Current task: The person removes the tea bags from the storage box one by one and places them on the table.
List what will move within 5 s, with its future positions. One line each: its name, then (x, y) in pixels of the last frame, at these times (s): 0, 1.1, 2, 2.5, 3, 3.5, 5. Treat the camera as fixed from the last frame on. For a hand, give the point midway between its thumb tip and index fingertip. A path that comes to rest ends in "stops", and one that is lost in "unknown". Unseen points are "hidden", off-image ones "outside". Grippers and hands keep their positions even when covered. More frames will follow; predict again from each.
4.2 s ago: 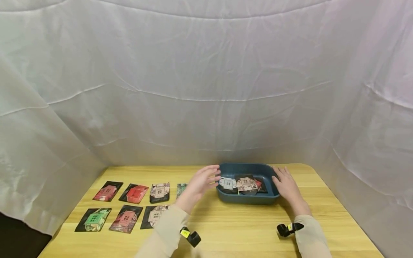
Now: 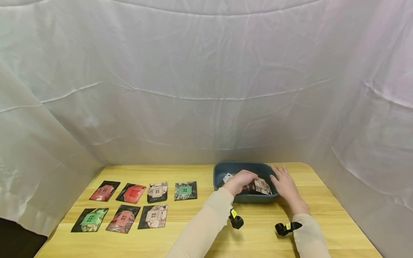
beige and black tea bag: (260, 186) (250, 173) (213, 178) (198, 196) (188, 213) (182, 213) (179, 213)
left hand: (260, 179) (240, 167) (201, 175) (186, 191) (179, 204) (171, 206) (198, 175)

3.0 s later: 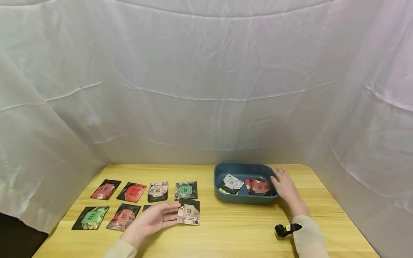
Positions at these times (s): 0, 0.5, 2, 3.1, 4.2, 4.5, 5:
white and black tea bag: (232, 184) (232, 184) (232, 184) (232, 184) (239, 186) (242, 187) (245, 188)
left hand: (179, 204) (172, 206) (199, 175) (236, 171) (236, 174) (238, 174) (241, 175)

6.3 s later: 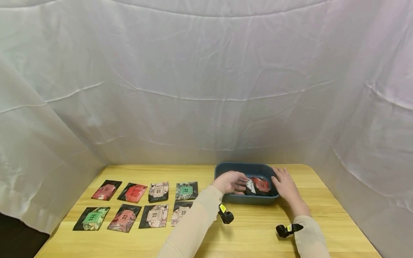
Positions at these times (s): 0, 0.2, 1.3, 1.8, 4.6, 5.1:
white and black tea bag: (249, 186) (248, 185) (233, 179) (210, 183) hidden (70, 252)
left hand: (249, 179) (247, 178) (225, 171) (202, 176) unknown

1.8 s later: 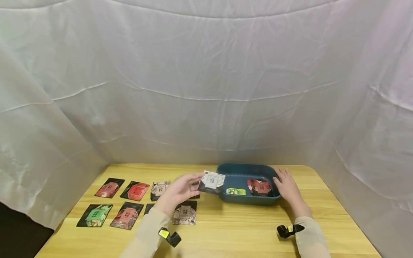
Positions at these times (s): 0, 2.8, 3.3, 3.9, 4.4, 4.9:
white and black tea bag: (212, 182) hidden (74, 246) stops

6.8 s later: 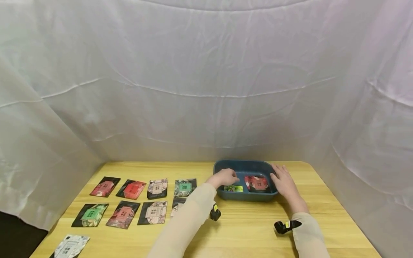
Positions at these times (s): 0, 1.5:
left hand: (239, 179) (233, 172)

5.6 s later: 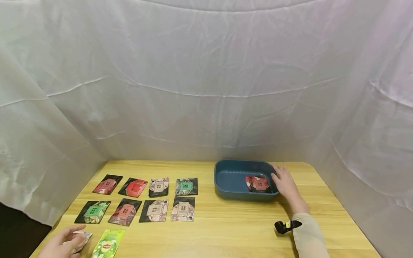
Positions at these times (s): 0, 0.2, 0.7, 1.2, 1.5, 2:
left hand: (88, 230) (91, 222) (116, 195) (151, 175) (174, 167) unknown

